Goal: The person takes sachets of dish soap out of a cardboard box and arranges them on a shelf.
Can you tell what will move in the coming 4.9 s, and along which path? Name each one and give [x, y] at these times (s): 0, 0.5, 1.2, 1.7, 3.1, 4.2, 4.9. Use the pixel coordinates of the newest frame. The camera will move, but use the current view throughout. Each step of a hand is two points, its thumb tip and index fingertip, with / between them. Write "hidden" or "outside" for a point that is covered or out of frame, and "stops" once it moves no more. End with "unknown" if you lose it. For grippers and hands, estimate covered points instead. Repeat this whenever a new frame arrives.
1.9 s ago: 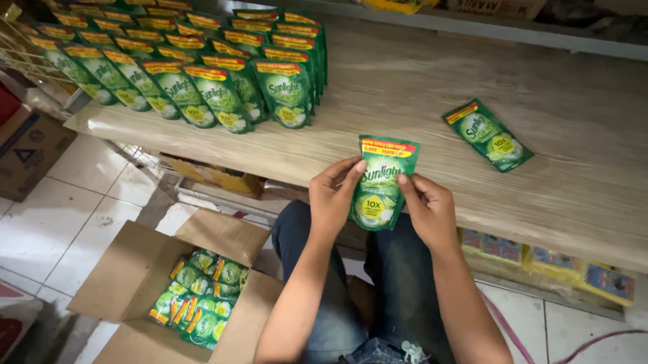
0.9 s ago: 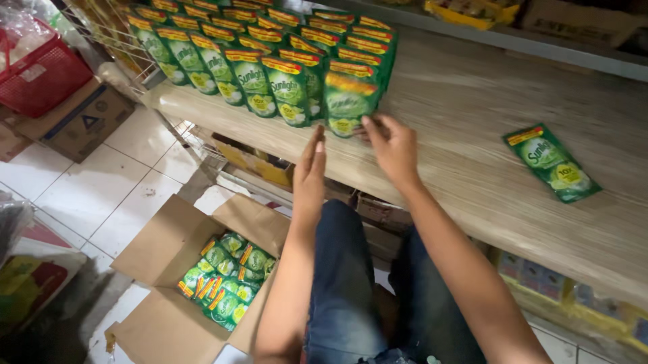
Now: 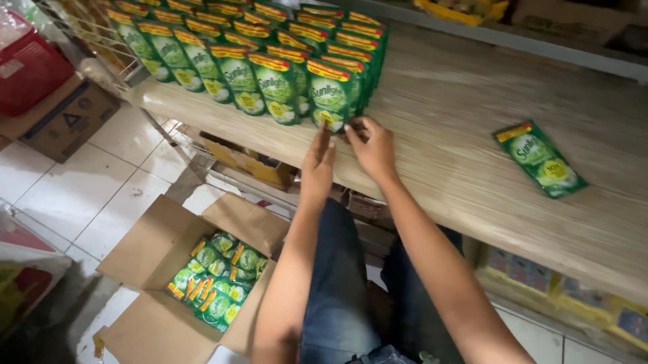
green Sunlight dish soap sachet: [539, 160] [539, 160] [543, 156] [475, 178] [361, 110] [323, 97] hidden
left hand: [333, 145]/[323, 122] [338, 151]/[324, 126] [493, 187]/[490, 172] [460, 188]/[453, 175] [338, 140]/[319, 104] [328, 143]/[314, 105] [255, 250]/[242, 234]
right hand: [346, 128]/[348, 128] [351, 131]/[364, 114] [538, 183]/[571, 160] [474, 206]/[501, 173] [369, 141]/[367, 139] [335, 132]/[341, 126] [250, 218]/[249, 201]

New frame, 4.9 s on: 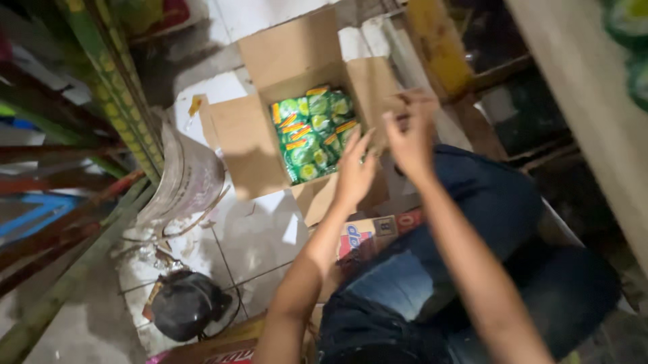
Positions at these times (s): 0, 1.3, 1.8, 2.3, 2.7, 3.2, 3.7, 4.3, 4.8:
bunch of green dish soap sachets: hidden [309, 136] [325, 122] [336, 140] [333, 138] [335, 141] [334, 138] [393, 145] outside
bunch of green dish soap sachets: hidden hidden hidden hidden hidden [323, 120] [321, 132] [330, 84] outside
left hand: [370, 154]/[371, 129] [299, 134]/[292, 122] [320, 136]/[322, 118] [321, 114]/[303, 99] [337, 127]/[305, 109] [338, 128]/[309, 109] [324, 138]/[319, 131] [327, 118]/[335, 100] outside
right hand: [390, 119]/[402, 100] [341, 152]/[337, 121] [327, 137]/[327, 102] [352, 141]/[346, 127] [347, 142]/[344, 127] [348, 144]/[346, 129] [352, 141]/[346, 127] [409, 148]/[421, 133] outside

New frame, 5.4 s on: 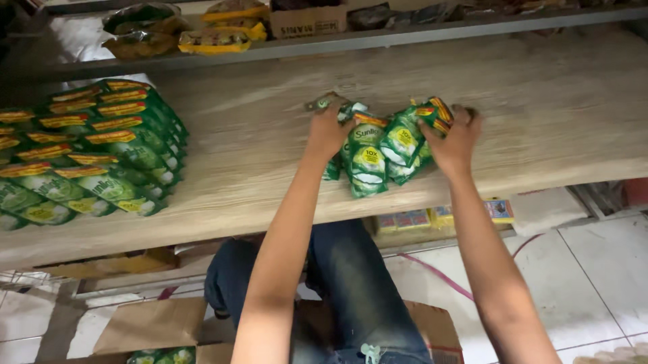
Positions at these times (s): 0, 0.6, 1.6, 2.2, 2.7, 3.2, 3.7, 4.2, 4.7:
bunch of green dish soap sachets: [410, 140] [414, 134] [435, 135] stops
bunch of green dish soap sachets: [344, 126] [339, 116] [351, 111] stops
green Sunlight dish soap sachet: hidden [325, 146] [268, 148] [275, 172] [301, 161] [308, 147] [299, 134] [280, 160] [241, 130]
left hand: [359, 119]/[346, 97] [331, 157]/[301, 139] [254, 145]/[258, 140] [256, 156]/[269, 160] [272, 140]/[276, 135] [306, 183]/[295, 166] [292, 180]/[281, 156] [257, 170]/[260, 166] [235, 167]/[216, 151]
right hand: [422, 123]/[455, 105] [361, 177]/[364, 144] [306, 169]/[309, 166] [302, 175]/[311, 146] [326, 161]/[325, 144] [327, 163]/[320, 168] [324, 166]/[333, 172] [306, 174]/[307, 164] [264, 127]/[263, 130]

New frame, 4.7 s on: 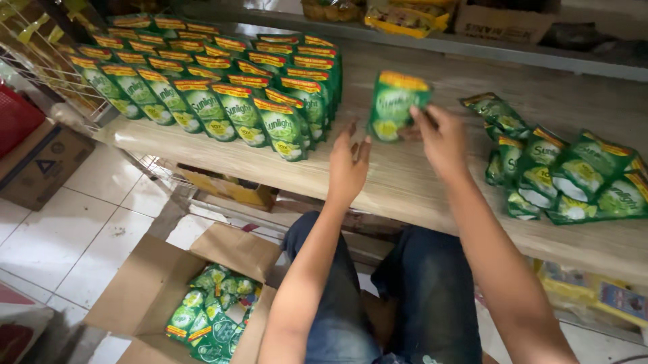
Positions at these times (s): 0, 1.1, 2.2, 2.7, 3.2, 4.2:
green Sunlight dish soap sachet: [397, 107] [365, 75] [376, 57] stops
green Sunlight dish soap sachet: [539, 168] [539, 168] [547, 161] [455, 154] [418, 162] [369, 90]
left hand: [368, 140]/[357, 121] [369, 138]/[366, 108] [529, 175]/[514, 174] [438, 165]/[439, 159] [396, 159]/[400, 158] [364, 129]/[358, 95]
right hand: [412, 111]/[408, 114] [370, 95]/[373, 94] [552, 200]/[557, 190] [473, 210]/[475, 191] [435, 177]/[431, 177] [377, 115]/[380, 110]

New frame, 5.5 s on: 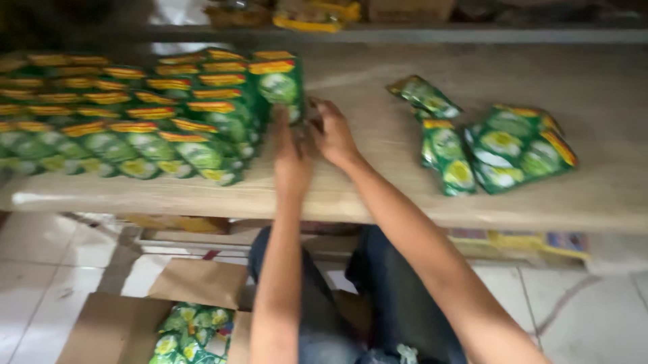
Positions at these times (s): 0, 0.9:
green Sunlight dish soap sachet: [449, 157] [423, 162]
left hand: [301, 138]/[282, 108] [403, 180]/[395, 161]
right hand: [307, 122]/[309, 102] [427, 208]/[436, 180]

